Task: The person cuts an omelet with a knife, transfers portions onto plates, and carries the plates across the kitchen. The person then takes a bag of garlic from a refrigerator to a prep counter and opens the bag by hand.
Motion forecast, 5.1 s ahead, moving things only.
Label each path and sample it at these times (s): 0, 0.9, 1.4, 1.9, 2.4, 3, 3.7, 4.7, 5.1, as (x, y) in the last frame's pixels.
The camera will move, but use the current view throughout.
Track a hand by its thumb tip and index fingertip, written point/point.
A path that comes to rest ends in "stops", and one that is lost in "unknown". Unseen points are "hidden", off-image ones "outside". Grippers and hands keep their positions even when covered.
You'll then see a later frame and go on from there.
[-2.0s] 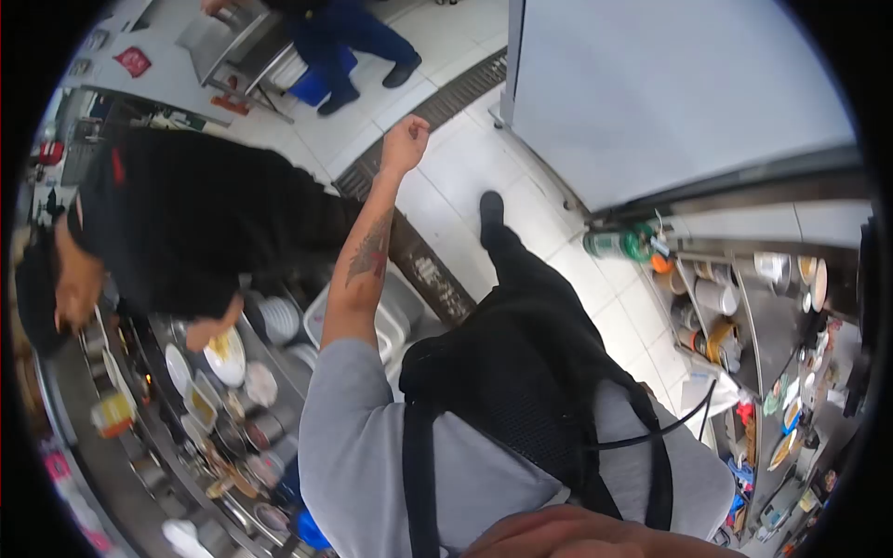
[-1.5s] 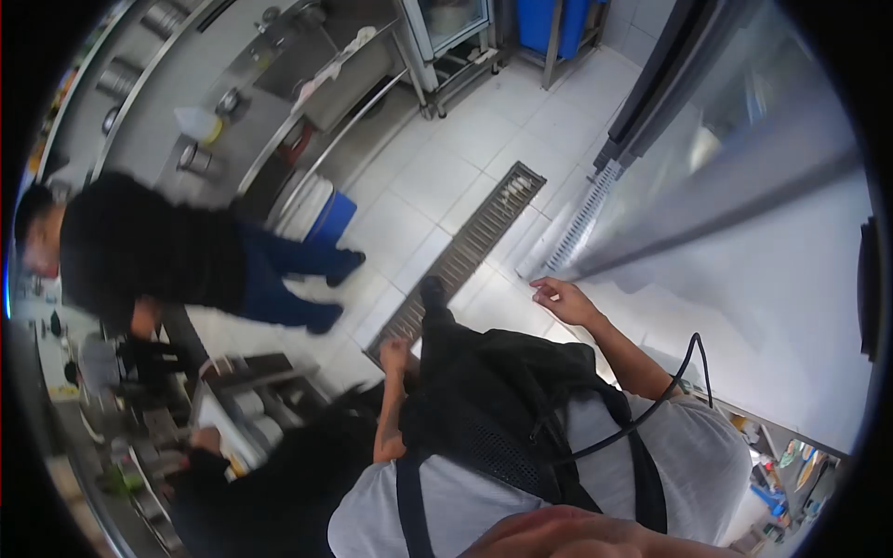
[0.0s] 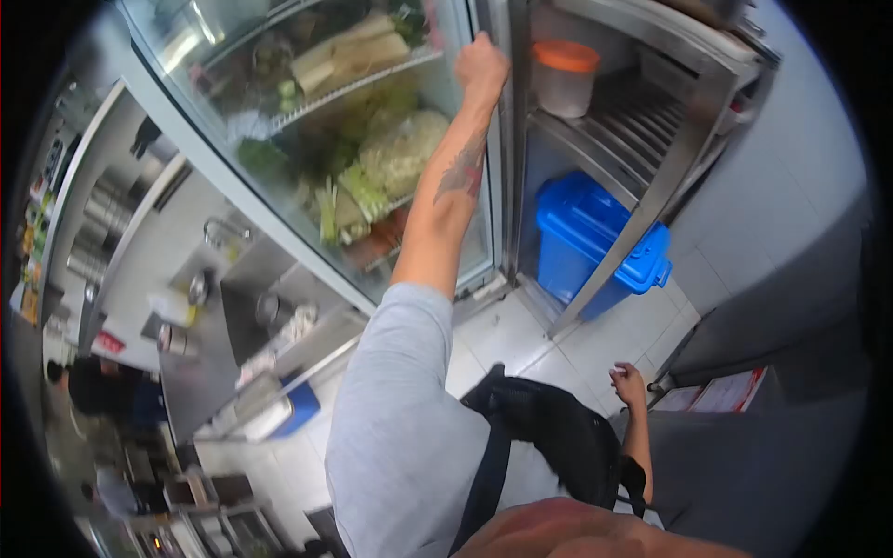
glass refrigerator door: (335, 139) (308, 365) (290, 432) (436, 210) hidden hidden hidden hidden hidden
clear bag of peeled garlic: (402, 153) (401, 161) (448, 180) hidden hidden hidden outside hidden hidden
left hand: (496, 50)/(486, 47) outside/(264, 555) outside (311, 543)/(311, 537) outside outside outside unknown
right hand: (609, 369)/(614, 361) (390, 132)/(393, 129) (454, 139)/(460, 138) (531, 365)/(539, 355) (329, 459)/(332, 449) (282, 528)/(280, 520) outside unknown

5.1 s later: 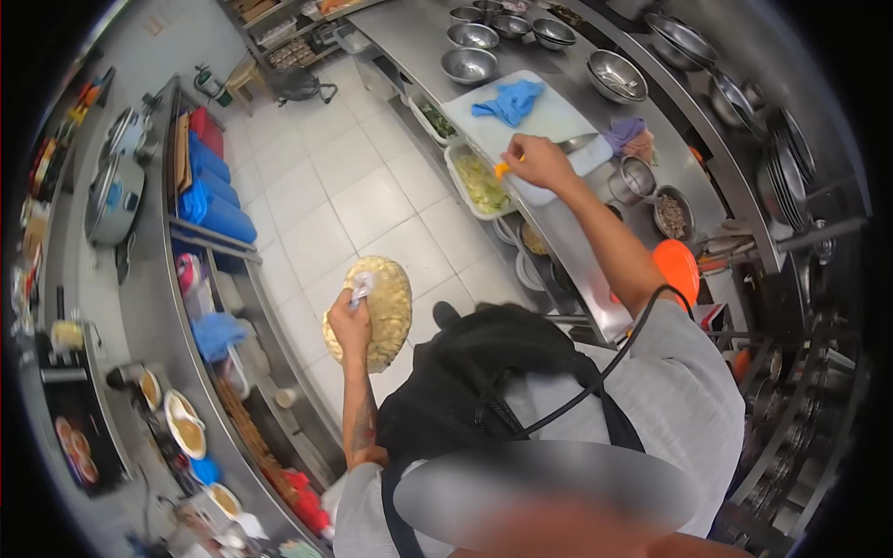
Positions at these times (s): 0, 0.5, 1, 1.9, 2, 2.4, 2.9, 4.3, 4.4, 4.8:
clear bag of peeled garlic: (374, 312) (287, 162) (239, 107) outside outside outside outside outside stops
empty steel mixing bowl: (470, 66) (455, 61) (385, 10) outside outside stops
orange-handled knife: (551, 152) (523, 160) (523, 160) (523, 160) (523, 160) (523, 160) hidden hidden hidden hidden
left hand: (363, 291)/(359, 306) (261, 146)/(262, 152) (228, 91)/(228, 95) outside outside outside outside outside outside outside
right hand: (506, 159)/(513, 158) (432, 74)/(435, 74) outside outside outside outside outside outside outside outside

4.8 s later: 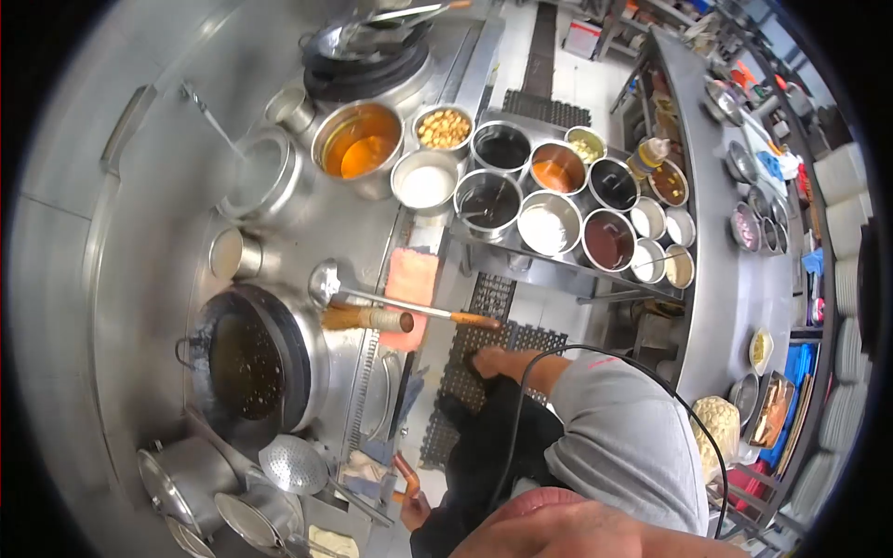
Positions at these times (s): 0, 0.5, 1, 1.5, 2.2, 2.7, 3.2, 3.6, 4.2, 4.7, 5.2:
clear bag of peeled garlic: (716, 434) (716, 434) (716, 434) (712, 443) (713, 440) (708, 450) (706, 438) stops
empty steel mixing bowl: (744, 398) (744, 398) (744, 398) (744, 398) (736, 363) (727, 351) stops
white square dish of omelet pieces: (760, 349) (760, 349) (760, 349) (760, 349) (760, 349) (760, 349) (760, 349) (762, 353) (749, 353) (658, 383) (657, 393)
left hand: (418, 486)/(413, 482) (441, 393)/(446, 382) (645, 443)/(664, 421) (729, 438)/(729, 432) (729, 353)/(720, 348) (753, 420)/(751, 412) (769, 352)/(765, 343) (757, 345)/(753, 344) (730, 347)/(726, 332) (630, 378)/(628, 361) (628, 386)/(629, 365)
right hand: (483, 371)/(485, 368) (576, 396)/(580, 390) (643, 458)/(646, 449) (707, 462)/(715, 457) (732, 456)/(733, 446) (735, 463)/(741, 456) (701, 497)/(703, 493) (655, 508)/(656, 503) (688, 450)/(684, 446) (660, 387)/(666, 374) (669, 385)/(671, 373)

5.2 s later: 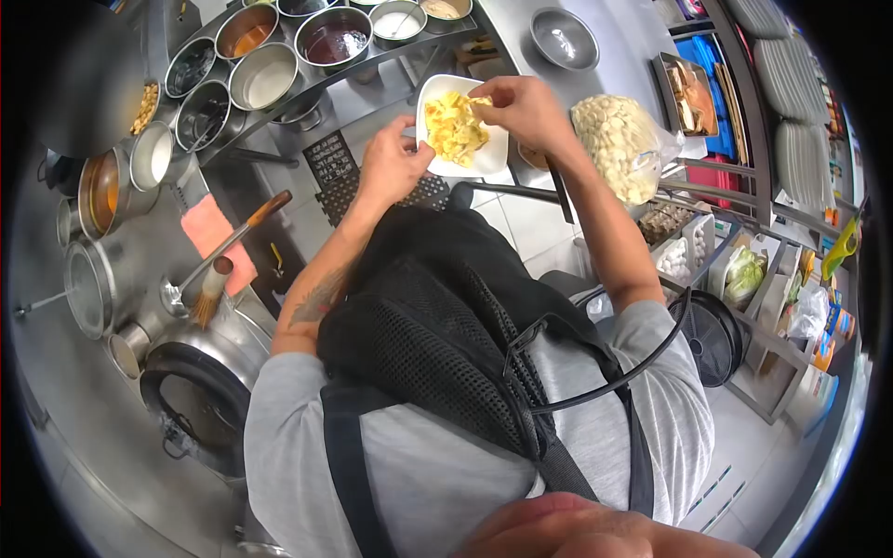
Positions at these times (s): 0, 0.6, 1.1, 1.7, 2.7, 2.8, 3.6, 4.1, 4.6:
white square dish of omelet pieces: (460, 127) (545, 106) (451, 123) (487, 103) (493, 96) (493, 95) (506, 88) hidden hidden
left hand: (428, 145)/(418, 124) (430, 130)/(436, 96) (436, 137)/(434, 129) (480, 113)/(476, 107) (493, 114)/(491, 104) (492, 113)/(488, 103) (479, 132)/(470, 123) (379, 153)/(372, 160) (668, 157)/(671, 148)
right hand: (481, 109)/(479, 95) (710, 162)/(682, 128) (510, 245)/(514, 231) (509, 133)/(537, 132) (547, 75)/(576, 80) (548, 73)/(576, 79) (481, 100)/(507, 99) (584, 160)/(596, 147) (668, 162)/(672, 157)

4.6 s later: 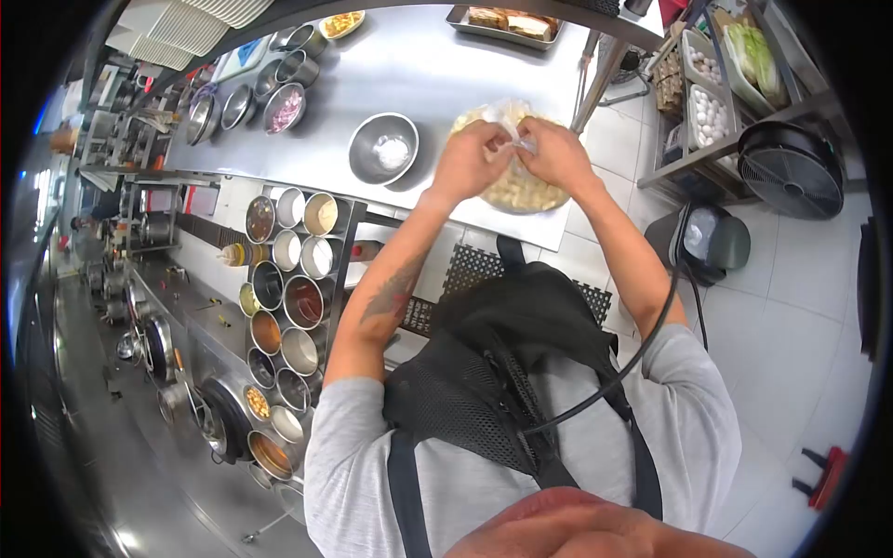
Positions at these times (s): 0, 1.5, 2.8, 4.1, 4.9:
clear bag of peeled garlic: (513, 160) (495, 154) (498, 158) stops
left hand: (508, 145)/(502, 130) (492, 129)/(494, 124) (495, 126)/(493, 120) (506, 140)/(496, 136) (499, 138)/(489, 134)
right hand: (520, 140)/(522, 125) (522, 120)/(523, 112) (502, 130)/(506, 121) (508, 140)/(510, 130) (506, 132)/(506, 124)

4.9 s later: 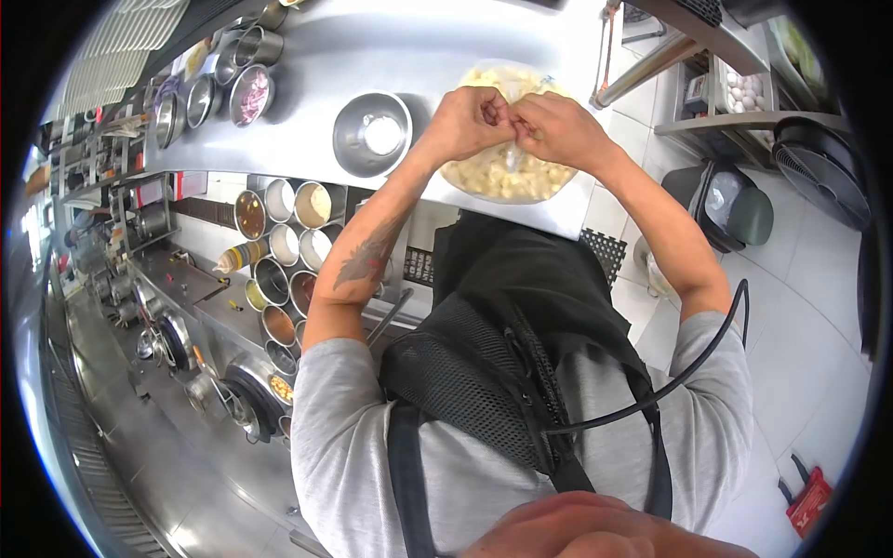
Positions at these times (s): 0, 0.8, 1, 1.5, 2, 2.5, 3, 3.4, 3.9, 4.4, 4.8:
right hand: (521, 125)/(521, 117) (519, 137)/(514, 122) (517, 129)/(509, 116) (529, 133)/(529, 129) (516, 141)/(519, 131) (514, 132)/(515, 123) (522, 133)/(528, 123) (519, 137)/(513, 128) (523, 142)/(522, 136) (512, 143)/(512, 133) (519, 141)/(516, 130)

